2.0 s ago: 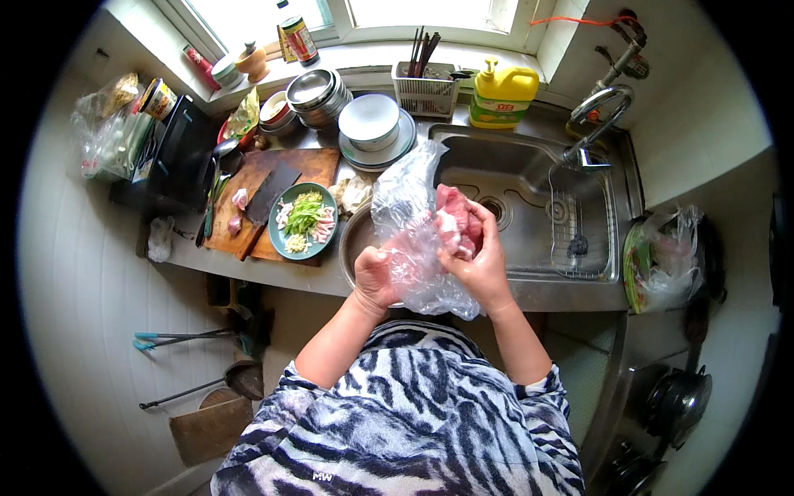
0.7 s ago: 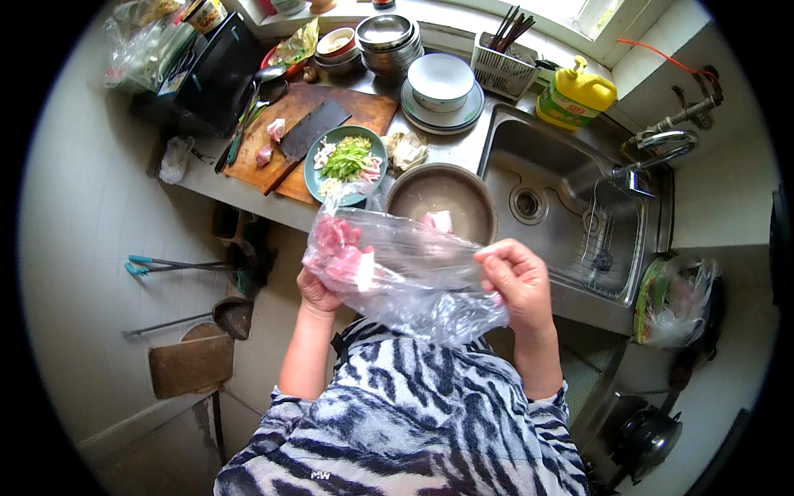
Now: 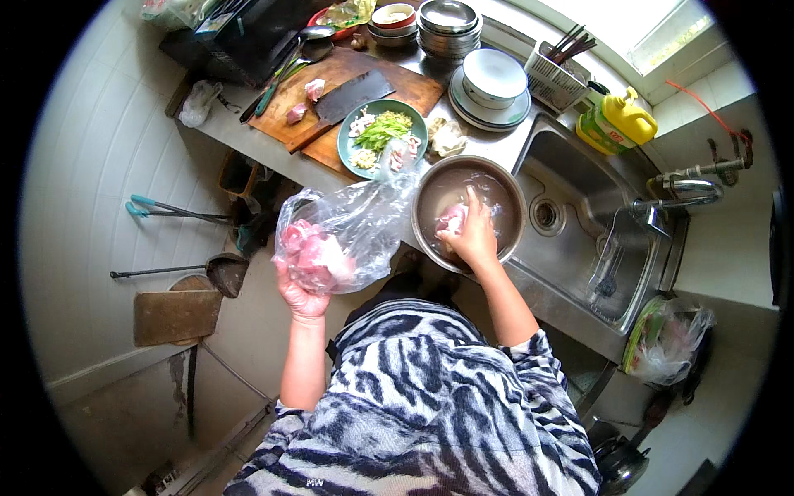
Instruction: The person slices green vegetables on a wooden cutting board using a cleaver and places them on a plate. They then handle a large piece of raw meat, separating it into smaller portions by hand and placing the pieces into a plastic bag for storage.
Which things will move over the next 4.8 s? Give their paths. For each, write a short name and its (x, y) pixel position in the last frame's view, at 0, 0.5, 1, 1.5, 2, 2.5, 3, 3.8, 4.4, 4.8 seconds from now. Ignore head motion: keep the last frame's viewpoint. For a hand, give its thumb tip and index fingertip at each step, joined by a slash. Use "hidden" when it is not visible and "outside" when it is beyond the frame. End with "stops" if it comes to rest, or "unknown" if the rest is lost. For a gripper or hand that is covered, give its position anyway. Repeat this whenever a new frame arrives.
large piece of raw meat: (314, 254) (345, 242) (360, 237) (476, 271) (385, 266) (216, 242) (169, 176) (153, 121) (185, 104) (161, 106)
clear plastic bag: (347, 233) (370, 227) (386, 225) (487, 243) (422, 254) (202, 230) (172, 162) (166, 107) (198, 93) (172, 97)
clear plastic bag: (198, 103) (198, 103) (198, 103) (198, 103) (198, 103) (198, 103) (198, 103) (162, 129) (128, 161) (118, 150)
small piece of raw meat: (453, 219) (463, 219) (470, 226) hidden hidden hidden (439, 213) stops
left hand: (274, 261)/(294, 229) (293, 238)/(335, 209) (321, 229)/(360, 201) (457, 240)/(478, 234) (378, 240)/(405, 229) (221, 236)/(242, 220) (192, 185)/(212, 172) (168, 147)/(170, 144) (132, 182)/(138, 173) (127, 160)/(132, 151)
right hand: (443, 235)/(474, 189) (458, 232)/(478, 193) (460, 244)/(479, 205) (494, 238)/(480, 216) (477, 238)/(472, 218) (218, 211)/(214, 202) (182, 153)/(182, 143) (187, 104)/(192, 96) (215, 84)/(220, 82) (182, 136)/(195, 135)

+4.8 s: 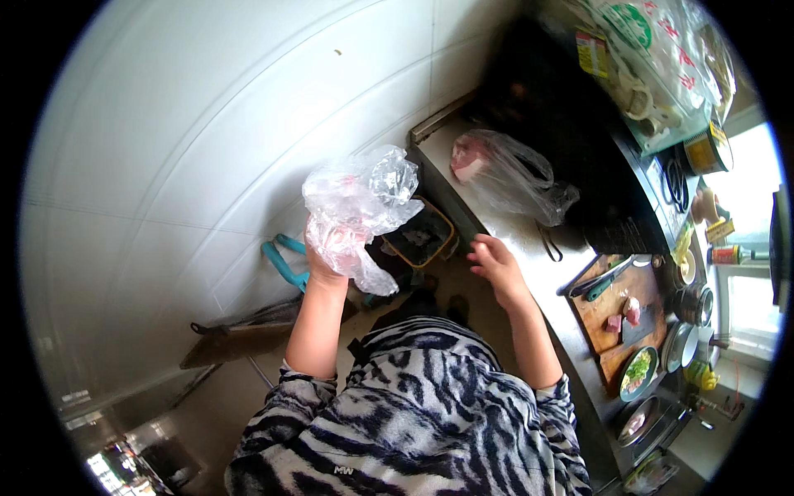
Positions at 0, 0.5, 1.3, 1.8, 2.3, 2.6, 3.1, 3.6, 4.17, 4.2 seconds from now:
clear plastic bag: (360, 208) (381, 218) (348, 227) (361, 213) (366, 207) (371, 211) (375, 219) (366, 220) (371, 211) (374, 209)
left hand: (345, 214)/(346, 185) (328, 198)/(359, 187) (296, 211)/(297, 203) (312, 201)/(299, 173) (302, 199)/(297, 166) (302, 197)/(296, 168) (304, 202)/(307, 180) (291, 206)/(312, 212) (307, 222)/(315, 215) (316, 225)/(321, 216)
right hand: (480, 243)/(478, 235) (432, 179)/(403, 186) (427, 160)/(420, 177) (411, 173)/(413, 172) (428, 169)/(429, 165) (431, 180)/(427, 172) (443, 166)/(431, 152) (441, 149)/(416, 145) (449, 153)/(433, 132) (447, 153)/(430, 133)

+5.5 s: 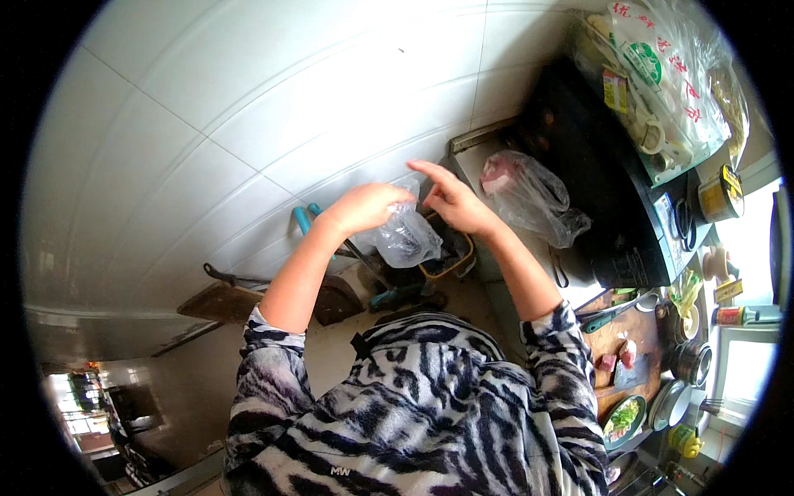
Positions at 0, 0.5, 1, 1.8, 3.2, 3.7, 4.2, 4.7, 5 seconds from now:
clear plastic bag: (402, 228) (370, 220) (314, 222) (354, 200) (384, 249) (384, 246) (378, 238) (362, 249) (336, 255)
left hand: (393, 205)/(411, 199) (308, 192)/(316, 179) (223, 176)/(227, 169) (309, 131)/(319, 124) (376, 202)/(386, 197) (381, 210)/(380, 207) (356, 207)/(357, 203) (300, 201)/(304, 200) (255, 208)/(262, 205)
right hand: (431, 203)/(414, 168) (445, 191)/(446, 196) (462, 223)/(465, 228) (401, 230)/(397, 207) (404, 225)/(409, 216) (421, 214)/(421, 220) (434, 214)/(437, 225) (466, 211)/(462, 227) (462, 222)/(470, 232)

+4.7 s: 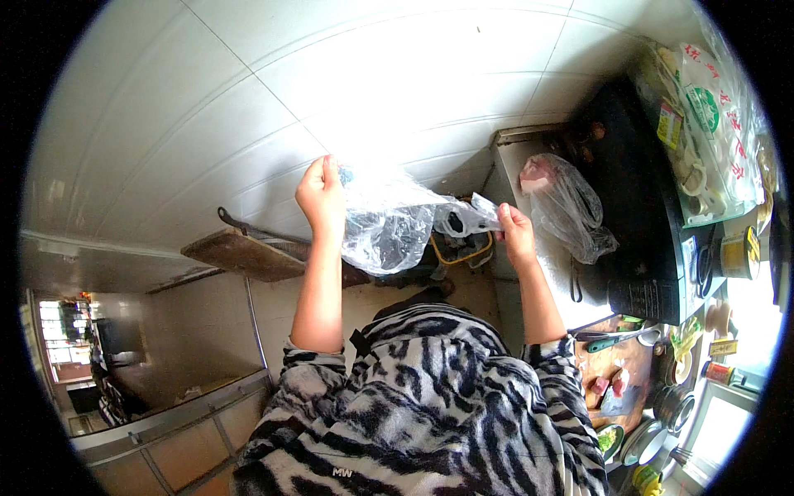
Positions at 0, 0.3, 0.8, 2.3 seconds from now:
clear plastic bag: (391, 221) (362, 222) (294, 229) (483, 252)
left hand: (336, 159)/(340, 159) (288, 158)/(296, 156) (179, 199)/(190, 192) (445, 192)/(437, 183)
right hand: (500, 204)/(493, 219) (492, 214)/(497, 226) (495, 219)/(501, 228) (542, 277)/(524, 265)

